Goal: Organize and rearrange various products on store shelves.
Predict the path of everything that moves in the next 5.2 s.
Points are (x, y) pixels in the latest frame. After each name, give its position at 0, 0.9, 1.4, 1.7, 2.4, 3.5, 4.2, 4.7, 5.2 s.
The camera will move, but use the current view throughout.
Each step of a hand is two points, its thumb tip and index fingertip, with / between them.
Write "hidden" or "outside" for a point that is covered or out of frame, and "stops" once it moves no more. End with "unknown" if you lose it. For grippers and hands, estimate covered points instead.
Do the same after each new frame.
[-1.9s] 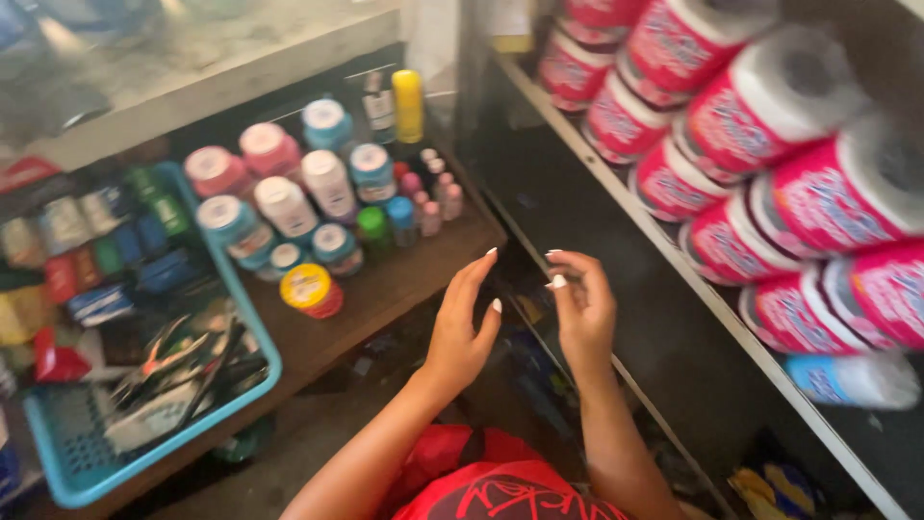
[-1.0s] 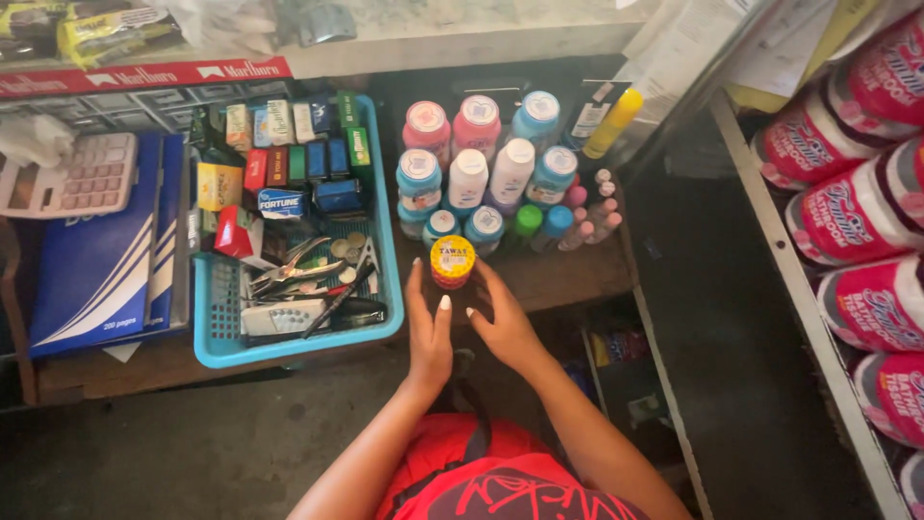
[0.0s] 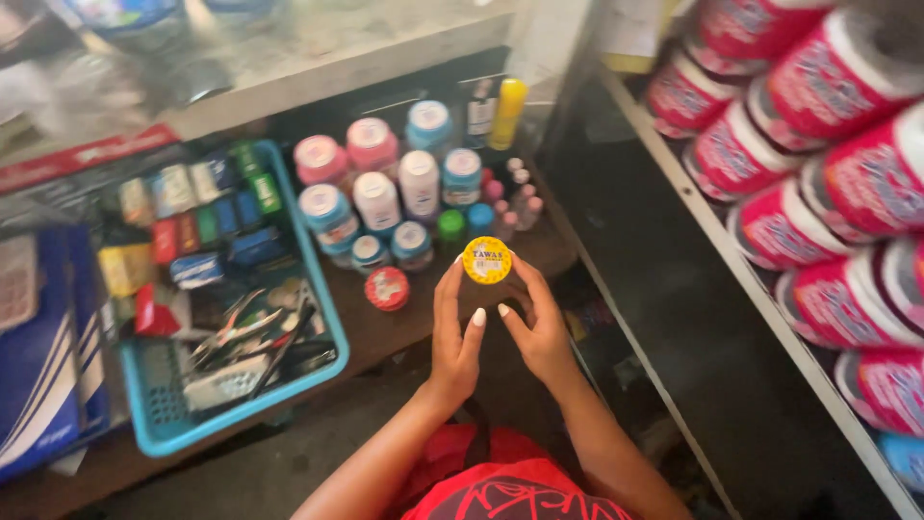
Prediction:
yellow-lidded Tawas jar: (487, 261) (793, 374) outside outside outside stops
red-lidded Tawas jar: (385, 287) (385, 287) (385, 287) (385, 287) (385, 287) (385, 287) (385, 287) (385, 287) (365, 294)
left hand: (480, 313)/(459, 262) (755, 418)/(769, 352) outside outside outside (783, 431)/(814, 364) (544, 323)/(524, 267) (390, 329)/(346, 294) (378, 335)/(340, 301)
right hand: (503, 310)/(512, 258) (747, 424)/(818, 400) outside outside (923, 510)/outside (852, 454)/outside (588, 326)/(608, 272) (431, 331)/(420, 278) (392, 345)/(387, 284)

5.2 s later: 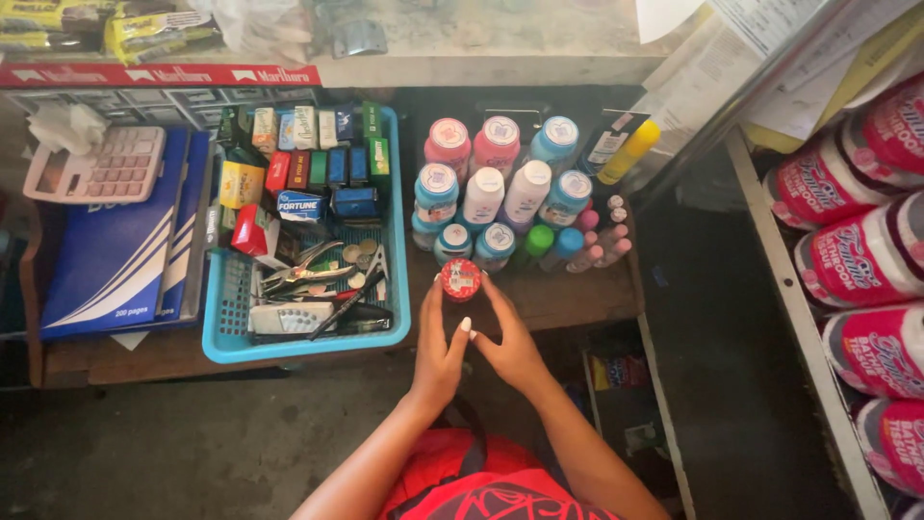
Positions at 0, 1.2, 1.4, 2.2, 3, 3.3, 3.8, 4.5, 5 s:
red-lidded Tawas jar: (461, 279) (839, 386) outside outside outside outside stops
red-lidded Tawas jar: hidden (489, 294) (489, 294) (489, 294) (489, 294) (489, 294) (489, 294) (484, 281) (535, 286)
left hand: (464, 323)/(437, 280) (787, 431)/(820, 369) (886, 500)/outside outside outside outside (577, 381)/(559, 321) (483, 322)/(466, 280) (519, 333)/(513, 282)
right hand: (472, 335)/(483, 276) (808, 448)/(911, 420) (886, 519)/outside outside outside outside (600, 381)/(624, 324) (506, 319)/(508, 273) (543, 328)/(557, 284)

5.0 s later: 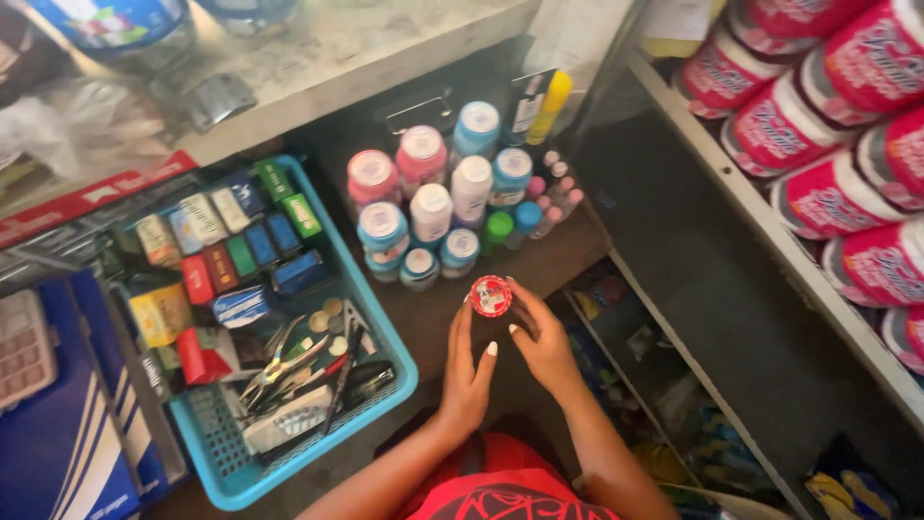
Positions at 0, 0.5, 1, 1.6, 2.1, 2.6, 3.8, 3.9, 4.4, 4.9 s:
red-lidded Tawas jar: (491, 296) (646, 289) outside outside outside outside hidden hidden hidden hidden
left hand: (492, 348)/(468, 299) (618, 336)/(616, 282) (843, 410)/(883, 359) outside outside outside (601, 338)/(581, 284) (550, 331)/(522, 280) (429, 310)/(399, 284) (415, 315)/(402, 282)
right hand: (511, 330)/(510, 282) (642, 340)/(665, 285) (857, 435)/outside outside outside outside (639, 304)/(645, 268) (589, 304)/(587, 268) (449, 326)/(446, 268) (446, 319)/(443, 264)

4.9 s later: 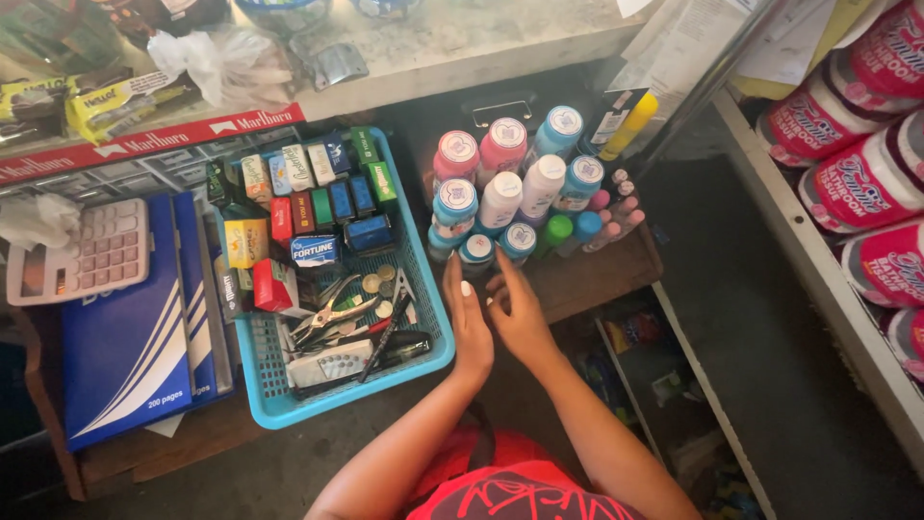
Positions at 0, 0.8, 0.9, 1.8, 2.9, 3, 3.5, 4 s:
small teal bottle with dark label: (476, 256) (510, 269) (525, 271) (824, 363) outside outside outside outside
left hand: (464, 289)/(456, 257) (493, 299)/(488, 261) (506, 299)/(503, 260) (790, 370)/(806, 333) outside outside outside outside
right hand: (489, 303)/(499, 249) (517, 313)/(532, 254) (531, 315)/(547, 253) (787, 404)/(862, 369) outside outside outside outside

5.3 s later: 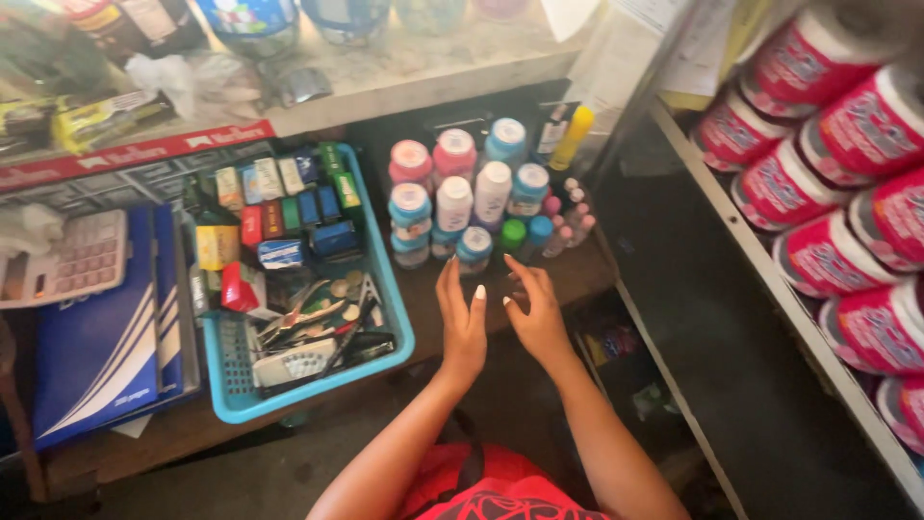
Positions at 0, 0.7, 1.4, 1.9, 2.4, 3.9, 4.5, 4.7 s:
small blue baby powder bottle: (474, 250) (482, 268) (565, 267) (711, 315) (853, 421) outside outside outside
left hand: (480, 290)/(455, 259) (475, 297)/(463, 269) (543, 290)/(546, 258) (683, 329)/(695, 300) (824, 427)/(846, 400) outside outside outside
right hand: (508, 301)/(508, 258) (492, 310)/(503, 264) (568, 311)/(590, 268) (696, 361)/(738, 325) (808, 467)/(882, 449) outside outside outside

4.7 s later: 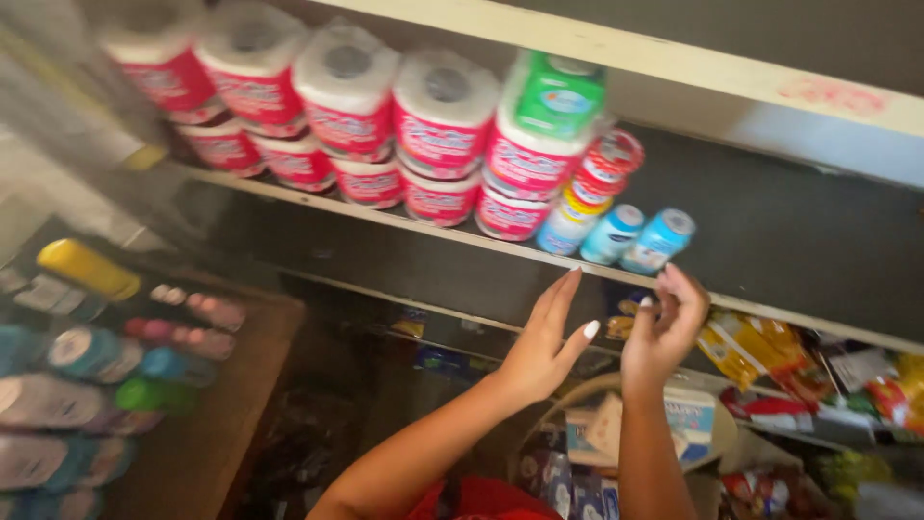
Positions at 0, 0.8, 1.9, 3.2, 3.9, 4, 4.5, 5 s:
pink baby powder bottle: outside outside outside outside outside outside (89, 364) (414, 269)
left hand: (592, 330)/(575, 269) (315, 371)/(267, 343) outside outside outside outside (49, 409)/outside (391, 287)/(373, 253)
right hand: (647, 306)/(671, 270) (363, 340)/(349, 307) outside/(14, 501) outside outside outside (78, 385)/(55, 334) (438, 288)/(438, 248)

